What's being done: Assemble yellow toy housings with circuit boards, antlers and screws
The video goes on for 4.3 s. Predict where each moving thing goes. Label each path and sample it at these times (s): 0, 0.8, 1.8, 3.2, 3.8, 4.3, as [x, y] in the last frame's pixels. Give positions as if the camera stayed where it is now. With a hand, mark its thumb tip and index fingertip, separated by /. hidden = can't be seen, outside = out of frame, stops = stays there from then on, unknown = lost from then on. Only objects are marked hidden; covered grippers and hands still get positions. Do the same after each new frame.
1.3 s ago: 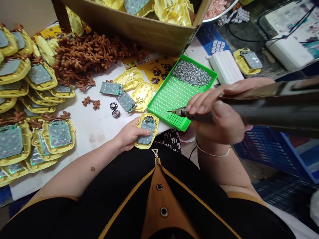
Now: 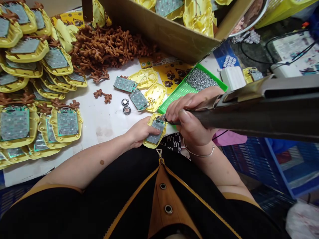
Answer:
electric screwdriver: [249, 112] [296, 107] [275, 137] [249, 175] [257, 167] [271, 145]
yellow toy housing with circuit board: [155, 131] [156, 130] [156, 128] [154, 128] [154, 129] [117, 127]
left hand: [163, 134]/[161, 122] [164, 133]/[162, 123] [163, 131]/[161, 121] [162, 132]/[159, 120] [161, 134]/[159, 122] [125, 131]/[124, 117]
right hand: [178, 115]/[188, 107] [225, 101]/[232, 94] [248, 127]/[239, 126] [185, 161]/[192, 154] [210, 161]/[221, 139] [172, 118]/[172, 110]

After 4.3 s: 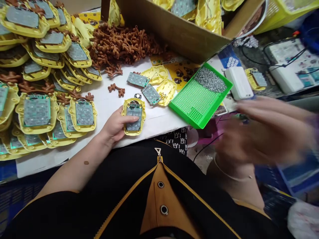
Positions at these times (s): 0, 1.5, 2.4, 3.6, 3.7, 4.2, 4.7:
electric screwdriver: [299, 110] hidden hidden [234, 119] stops
yellow toy housing with circuit board: [133, 117] [139, 117] [131, 124] [133, 129] stops
brown toy antler: [112, 88] hidden [132, 97] hidden hidden hidden [134, 107]
brown toy antler: [121, 92] hidden [140, 105] [136, 108] [137, 108] [138, 111] [141, 115]
left hand: [142, 119]/[139, 109] [134, 125]/[135, 110] [137, 126]/[134, 115] [138, 130]/[138, 122] [138, 131]/[137, 123] [137, 133]/[137, 124] [136, 132]/[136, 120]
right hand: [192, 104]/[191, 97] [132, 98]/[134, 106] [137, 103]/[138, 99] [130, 108]/[132, 107] [129, 108]/[133, 108] [130, 109]/[135, 111] [133, 116]/[133, 111]

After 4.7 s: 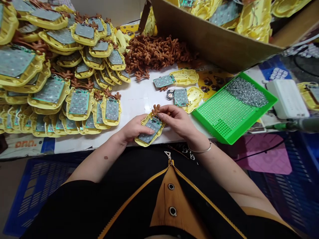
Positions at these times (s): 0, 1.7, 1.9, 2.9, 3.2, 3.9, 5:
yellow toy housing with circuit board: [150, 129] outside stops
yellow toy housing shell: hidden hidden [251, 17] [121, 125] [122, 118] [99, 107] [118, 119]
small round speaker: hidden hidden hidden hidden hidden [139, 122] [147, 122]
right hand: [158, 116]/[156, 113] outside [238, 13]/[248, 11] [141, 115]/[120, 114] [137, 113]/[132, 88] [135, 131]/[132, 118] [145, 130]/[142, 116]

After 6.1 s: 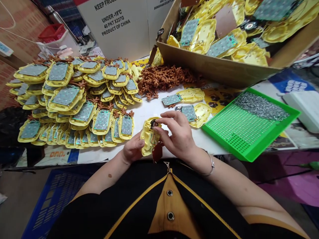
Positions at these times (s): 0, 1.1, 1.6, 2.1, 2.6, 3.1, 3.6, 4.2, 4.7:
yellow toy housing shell: [150, 136] [150, 142] [153, 146] [153, 146] [157, 148] [156, 143] [154, 137] stops
circuit board with grey keypad: [158, 152] [171, 134] [167, 122] [170, 121] [169, 124] [171, 125] [159, 138] stops
small round speaker: [154, 123] [153, 130] [156, 135] [156, 134] [159, 136] [156, 132] [152, 127] stops
left hand: [147, 141]/[159, 128] [158, 130]/[155, 131] [161, 140]/[160, 134] [162, 138]/[159, 136] [161, 141]/[162, 139] [161, 137]/[159, 136] [157, 132]/[155, 129] [156, 132]/[154, 127] [152, 139]/[154, 130]
right hand: [156, 127]/[155, 121] [167, 140]/[163, 136] [164, 119]/[168, 125] [169, 119]/[171, 119] [168, 126]/[168, 125] [170, 127]/[168, 119] [160, 137]/[166, 133] [159, 136]/[163, 131] [158, 136]/[162, 132]

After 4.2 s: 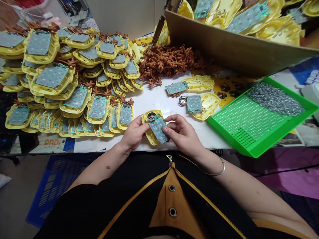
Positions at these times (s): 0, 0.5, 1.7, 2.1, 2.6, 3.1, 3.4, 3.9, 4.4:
yellow toy housing shell: [154, 127] [154, 129] [153, 130] [154, 127] [155, 126] [155, 125] [157, 125] [162, 125] [212, 139]
circuit board with grey keypad: [159, 129] [159, 130] [154, 130] [154, 127] [155, 126] [154, 126] [157, 125] [162, 126] [212, 140]
small round speaker: [152, 116] [151, 118] [152, 118] [154, 117] [156, 115] [156, 114] [158, 114] [163, 114] [221, 130]
left hand: [157, 122]/[155, 117] [153, 130]/[155, 121] [156, 124]/[157, 118] [162, 127]/[157, 117] [164, 126]/[160, 118] [163, 126]/[159, 117] [167, 125]/[161, 117] [174, 126]/[167, 117] [227, 146]/[219, 135]
right hand: [161, 128]/[165, 122] [159, 127]/[163, 123] [154, 143]/[152, 117] [153, 141]/[154, 116] [161, 135]/[158, 114] [160, 134]/[158, 114] [162, 134]/[158, 113] [179, 130]/[180, 104] outside

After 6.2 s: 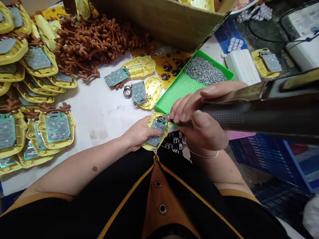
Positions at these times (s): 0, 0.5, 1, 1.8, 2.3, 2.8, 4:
electric screwdriver: [254, 110] [254, 102] [260, 97] [305, 93] [298, 89] hidden [265, 187]
small round speaker: [161, 120] hidden hidden [161, 119] [161, 118] [153, 116] [152, 116]
left hand: [167, 134]/[163, 122] [165, 135]/[162, 123] [165, 135]/[163, 124] [167, 133]/[162, 123] [169, 131]/[162, 121] [163, 130]/[157, 118] [162, 130]/[158, 118]
right hand: [190, 120]/[203, 94] [177, 113]/[186, 98] [171, 115]/[173, 102] [220, 102]/[229, 90] [214, 102]/[224, 89] [213, 179]/[233, 168] [181, 169]/[192, 167]

